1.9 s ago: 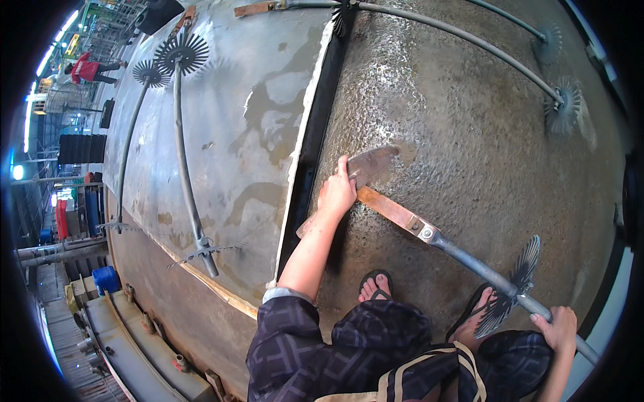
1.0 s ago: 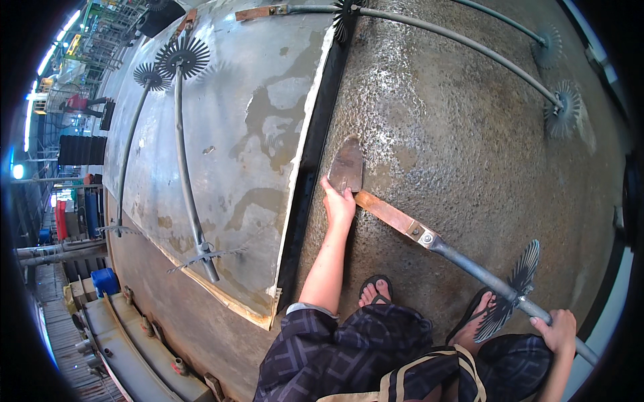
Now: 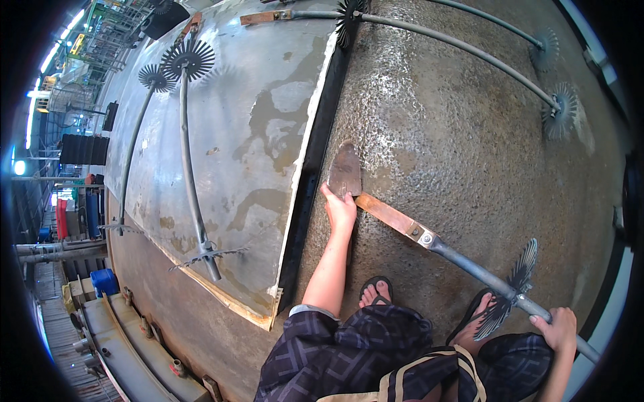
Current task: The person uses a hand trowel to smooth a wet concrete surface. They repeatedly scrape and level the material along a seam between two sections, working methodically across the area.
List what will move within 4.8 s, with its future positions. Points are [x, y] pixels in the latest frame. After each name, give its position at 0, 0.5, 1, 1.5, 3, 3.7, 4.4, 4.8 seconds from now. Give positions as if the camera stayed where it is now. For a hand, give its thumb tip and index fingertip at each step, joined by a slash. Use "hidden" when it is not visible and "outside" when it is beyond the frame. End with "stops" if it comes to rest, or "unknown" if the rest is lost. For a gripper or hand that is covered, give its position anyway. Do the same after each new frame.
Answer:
metal hand trowel: [344, 174] [340, 174] [341, 174] [339, 174] [360, 182] [360, 181] [365, 181] [358, 180]
left hand: [348, 194]/[322, 182] [347, 194]/[322, 183] [348, 194]/[323, 184] [345, 194]/[319, 185] [356, 202]/[333, 187] [358, 200]/[334, 187] stops

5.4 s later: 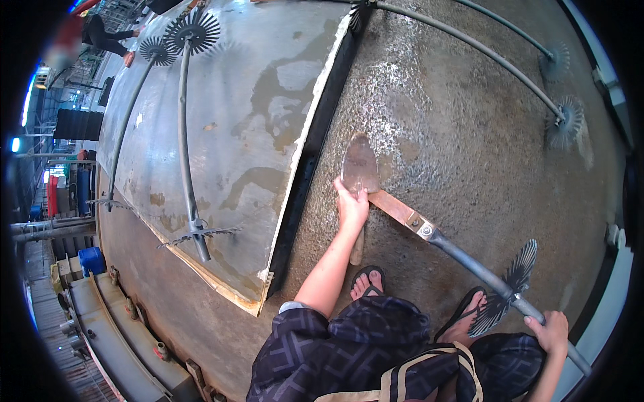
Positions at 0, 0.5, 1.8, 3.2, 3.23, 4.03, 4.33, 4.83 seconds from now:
metal hand trowel: [359, 168] [355, 170] [327, 217] [322, 228] [322, 230] [326, 232] [325, 269] [250, 370]
metal rod with two spoked discs and copper hook: [529, 311] [529, 312] [547, 298] [423, 75] [421, 75] [417, 72] [425, 71] [425, 71]
left hand: [354, 188]/[328, 175] [352, 190]/[328, 177] [328, 234]/[303, 222] [327, 247]/[299, 237] [327, 248]/[300, 237] [335, 253]/[302, 241] [327, 285]/[294, 273] [270, 376]/[245, 385]
right hand: [526, 322]/[544, 326] [527, 324]/[544, 328] [544, 303]/[560, 307] [433, 93]/[439, 91] [432, 91]/[439, 89] [458, 103]/[460, 76] [448, 141]/[450, 131] [244, 339]/[245, 331]

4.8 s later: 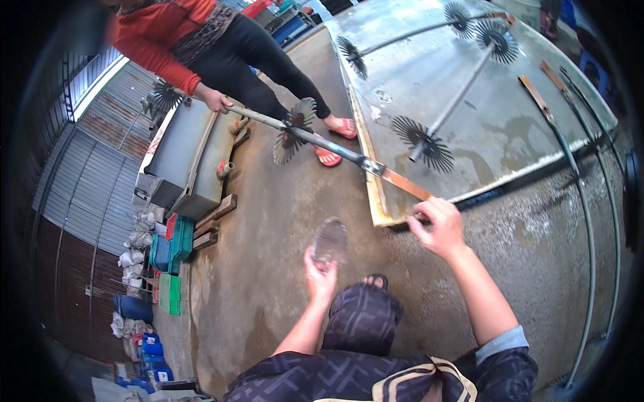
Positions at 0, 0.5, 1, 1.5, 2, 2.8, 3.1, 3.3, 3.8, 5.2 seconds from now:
metal hand trowel: [330, 244] [329, 231] [292, 261] [284, 256] [284, 239] [356, 213] [376, 210] [384, 212] [437, 221] [519, 200]
metal rod with two spoked discs and copper hook: [260, 118] [260, 118] [268, 103] [229, 111] [237, 60] hidden hidden hidden hidden outside
left hand: [335, 263]/[309, 248] [335, 242]/[318, 237] [300, 274]/[284, 271] [291, 270]/[273, 267] [291, 255]/[272, 248] [356, 233]/[341, 214] [371, 228]/[360, 209] [373, 230]/[362, 207] [416, 232]/[418, 201] [510, 215]/[503, 201]
right hand: [412, 219]/[420, 215] [248, 96]/[265, 119] [282, 101]/[282, 106] [247, 101]/[241, 107] [272, 35]/[266, 44] unknown

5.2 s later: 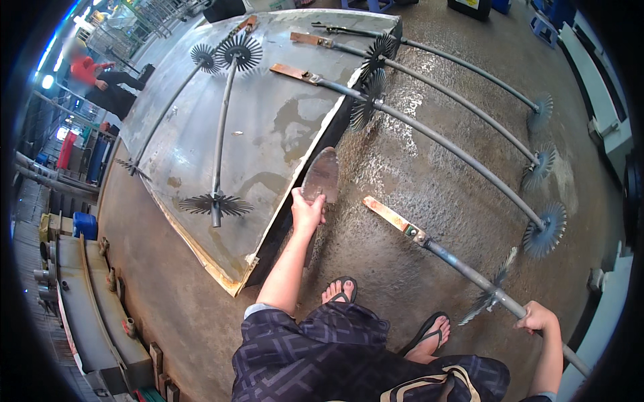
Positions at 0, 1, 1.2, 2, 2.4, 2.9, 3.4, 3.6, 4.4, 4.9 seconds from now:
metal hand trowel: [321, 178] [365, 180] [367, 180] [369, 175] [364, 169] [362, 168] [364, 170] [363, 170] [361, 168] [365, 173]
metal rod with two spoked discs and copper hook: [515, 308] [515, 315] [515, 315] [515, 314] [510, 322] [509, 326] stops
left hand: [323, 197]/[308, 191] [354, 191]/[347, 172] [355, 192]/[349, 174] [357, 186]/[352, 168] [359, 183]/[346, 165] [362, 185]/[347, 170] stops
right hand: [518, 327]/[525, 324] [521, 333]/[527, 333] [521, 334]/[526, 333] [514, 327]/[526, 326] [515, 337]/[520, 335] [513, 343]/[518, 341] stops

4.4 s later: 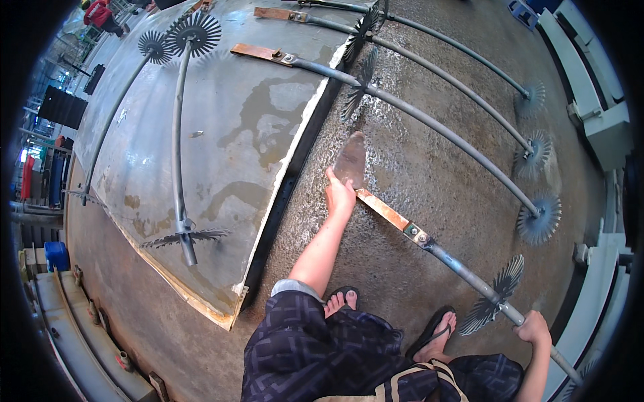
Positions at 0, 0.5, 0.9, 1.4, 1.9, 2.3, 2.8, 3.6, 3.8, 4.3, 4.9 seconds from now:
metal hand trowel: [349, 163] [354, 169] [352, 169] [348, 163] [353, 170] [349, 168] [350, 168] [349, 166] [347, 166] [340, 168] [350, 176]

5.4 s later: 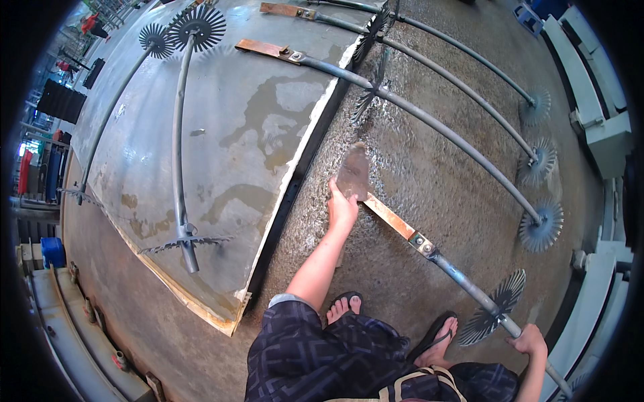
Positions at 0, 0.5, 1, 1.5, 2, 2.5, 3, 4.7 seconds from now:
metal hand trowel: [352, 176] [349, 172] [356, 177] [360, 180] [355, 175] [350, 171] [352, 174] [337, 174]
left hand: [353, 196]/[331, 176] [352, 196]/[330, 175] [353, 197]/[332, 176] [355, 196]/[334, 175] [355, 197]/[333, 176] [352, 192]/[327, 173] [353, 194]/[329, 176] [337, 196]/[313, 178]

